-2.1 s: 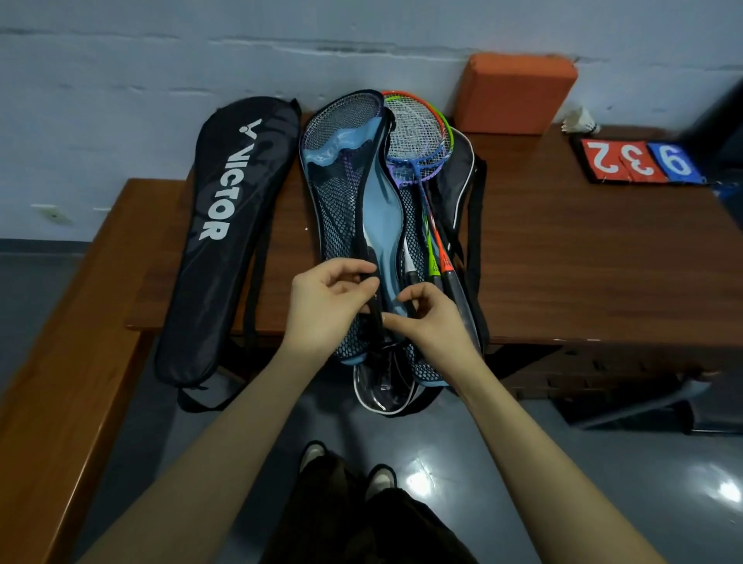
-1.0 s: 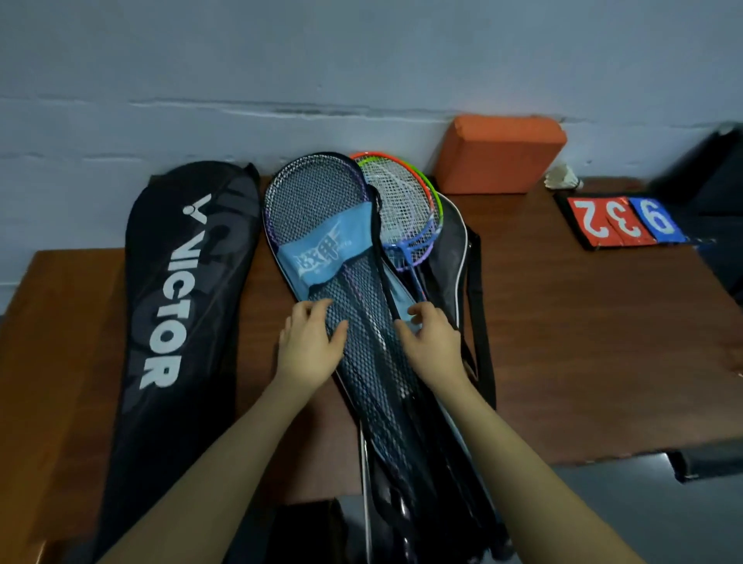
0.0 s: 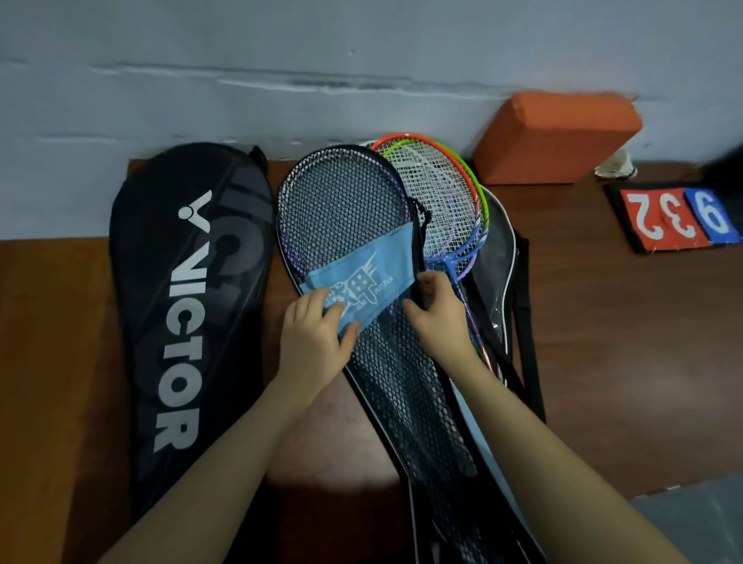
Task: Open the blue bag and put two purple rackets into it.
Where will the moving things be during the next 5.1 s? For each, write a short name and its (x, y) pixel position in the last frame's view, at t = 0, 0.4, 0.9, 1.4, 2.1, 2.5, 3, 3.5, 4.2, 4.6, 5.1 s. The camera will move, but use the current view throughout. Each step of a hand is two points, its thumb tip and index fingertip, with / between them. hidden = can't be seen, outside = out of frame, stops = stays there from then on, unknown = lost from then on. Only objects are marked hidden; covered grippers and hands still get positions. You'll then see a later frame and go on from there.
blue mesh racket bag with dark purple rackets: (383, 355) (398, 349) (410, 334) (406, 318) (408, 318) (412, 324) (432, 346) (449, 377) (476, 413) (499, 443) (497, 409)
left hand: (352, 324)/(338, 314) (383, 219)/(387, 206) (388, 172)/(399, 158) (392, 163)/(407, 134) (396, 164)/(397, 153) (384, 165)/(391, 153) (440, 256)/(446, 257) (435, 283)/(437, 268) (467, 332)/(468, 322) (535, 435)/(539, 428) (542, 403)/(542, 390)
right hand: (404, 299)/(414, 279) (409, 219)/(413, 232) (412, 206)/(416, 197) (413, 165)/(406, 150) (416, 175)/(411, 179) (462, 257)/(455, 264) (465, 272)/(459, 272) (519, 376)/(515, 378) (562, 455)/(565, 464) (572, 461)/(570, 469) (625, 482)/(621, 486)

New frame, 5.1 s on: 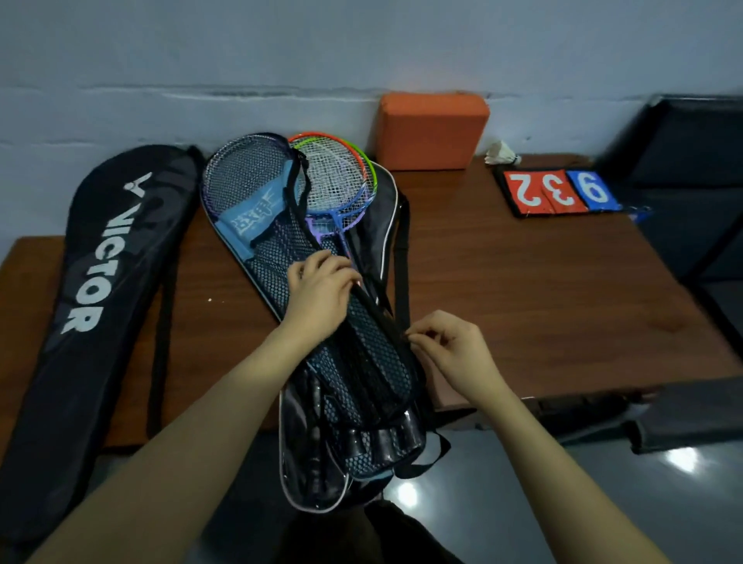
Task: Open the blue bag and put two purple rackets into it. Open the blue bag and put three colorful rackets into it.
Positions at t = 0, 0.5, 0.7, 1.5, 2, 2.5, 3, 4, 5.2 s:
blue mesh racket bag with dark purple rackets: (304, 273) (298, 275) (303, 272) (312, 266) (301, 275) (283, 284) (209, 270) (83, 308) (99, 306)
left hand: (354, 281)/(361, 277) (381, 308)/(384, 309) (392, 296)/(396, 294) (338, 330)/(307, 308) (294, 327)/(291, 298) (274, 315)/(257, 294) (159, 282)/(165, 258) (22, 340)/(14, 317) (230, 287)/(235, 280)
right hand: (413, 336)/(407, 337) (431, 354)/(431, 358) (437, 380)/(449, 396) (362, 301)/(363, 269) (351, 298)/(344, 265) (310, 298)/(307, 270) (225, 277)/(219, 259) (103, 318)/(111, 299) (310, 286)/(319, 276)

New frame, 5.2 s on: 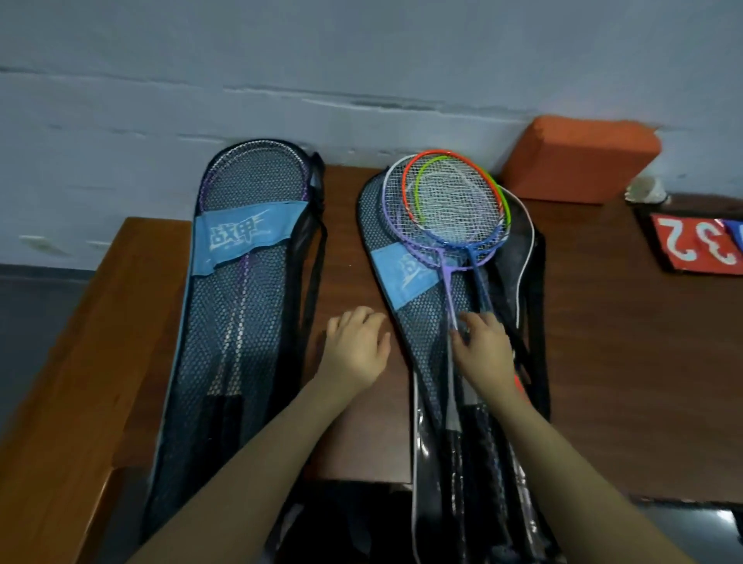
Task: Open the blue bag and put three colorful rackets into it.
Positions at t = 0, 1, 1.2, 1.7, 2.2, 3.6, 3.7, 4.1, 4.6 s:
blue mesh racket bag: (427, 331) (445, 330) (449, 324) (429, 330) (433, 320) (366, 358) (371, 362) (369, 356) (361, 365)
purple and white rackets: (449, 293) (471, 291) (481, 293) (475, 294) stops
left hand: (386, 334)/(381, 320) (424, 308)/(405, 282) (418, 292)/(408, 265) (396, 297)/(379, 269) (403, 274)/(396, 243) (369, 310)/(351, 294) (379, 319)/(355, 309) (409, 341)/(373, 298) (391, 349)/(385, 340)
right hand: (453, 334)/(459, 322) (476, 317)/(469, 300) (488, 320)/(479, 300) (452, 310)/(459, 299) (455, 303)/(443, 295) (387, 327)/(388, 312) (406, 331)/(409, 316) (412, 345)/(411, 342) (414, 358)/(412, 352)

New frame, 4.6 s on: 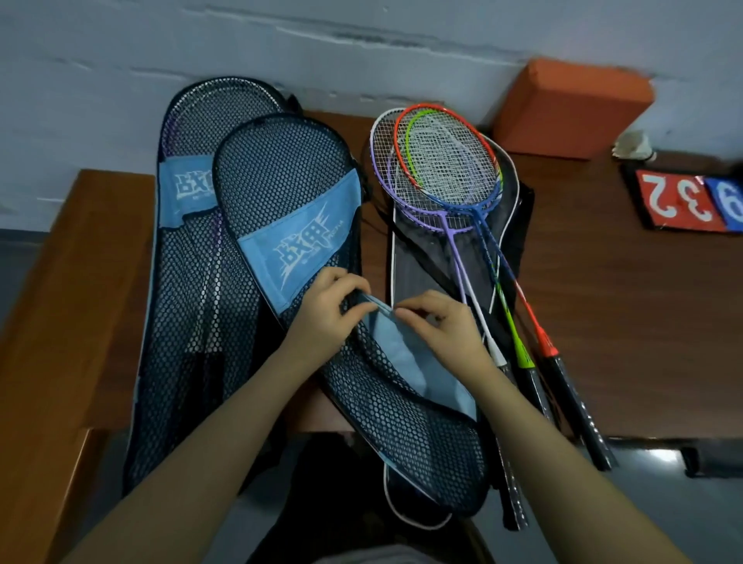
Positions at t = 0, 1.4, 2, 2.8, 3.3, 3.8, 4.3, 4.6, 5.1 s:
blue mesh racket bag: (342, 320) (327, 337) (315, 354) (301, 365) (315, 368) (305, 355) (335, 395) (330, 379) (329, 375)
left hand: (374, 302)/(367, 293) (416, 358)/(415, 357) (385, 373)/(385, 372) (411, 402)/(401, 401) (444, 421)/(438, 404) (473, 454)/(467, 454) (464, 404)/(459, 397) (463, 399)/(459, 392) (414, 373)/(422, 378)
right hand: (397, 311)/(395, 306) (508, 370)/(505, 357) (479, 431)/(477, 408) (496, 436)/(501, 407) (491, 447)/(520, 398) (523, 445)/(547, 397) (522, 435)/(526, 395) (494, 401)/(490, 385) (464, 379)/(460, 376)

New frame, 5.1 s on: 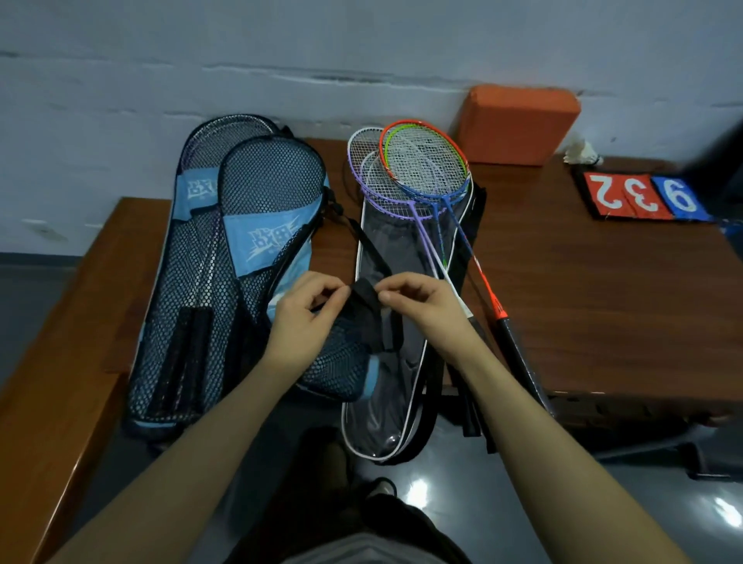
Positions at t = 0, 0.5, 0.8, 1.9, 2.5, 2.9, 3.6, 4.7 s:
blue mesh racket bag: (273, 285) (286, 283) (293, 269) (311, 229) (319, 241) (335, 244) (337, 244) (343, 244)
orange and green rackets: (450, 227) (450, 227) (450, 227) (450, 227) (450, 227) (450, 230) (447, 230) (466, 256)
left hand: (342, 291)/(348, 294) (299, 260)/(295, 256) (317, 252)/(311, 231) (284, 183)/(284, 159) (325, 221)/(319, 185) (344, 217)/(345, 193) (342, 220)/(341, 198) (356, 210)/(345, 189)
right hand: (382, 297)/(376, 291) (325, 280)/(334, 270) (325, 273)/(327, 259) (361, 223)/(353, 208) (388, 228)/(391, 216) (457, 238)/(461, 229) (442, 227)/(443, 208) (466, 249)/(454, 223)

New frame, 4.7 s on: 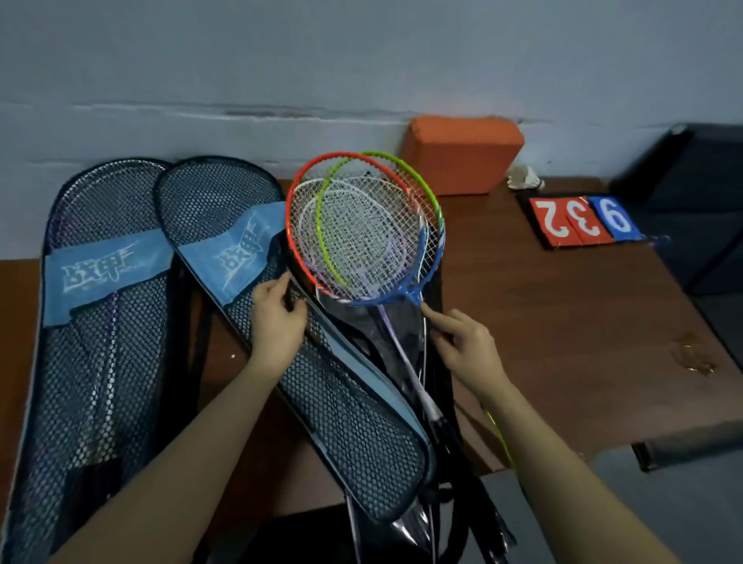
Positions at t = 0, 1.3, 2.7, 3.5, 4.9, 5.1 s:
blue mesh racket bag: (290, 337) (301, 345) (212, 335) (206, 334) (193, 387) (191, 382)
orange and green rackets: (435, 331) (418, 383) (287, 328) (259, 324) (250, 362) (247, 363)
left hand: (301, 293)/(284, 266) (332, 310)/(308, 270) (230, 299)/(232, 271) (206, 339)/(211, 307) (239, 496)/(240, 458) (217, 500)/(218, 462)
right hand: (437, 329)/(420, 300) (415, 383)/(404, 362) (289, 333)/(278, 319) (253, 320)/(262, 317) (280, 488)/(311, 444) (275, 487)/(308, 452)

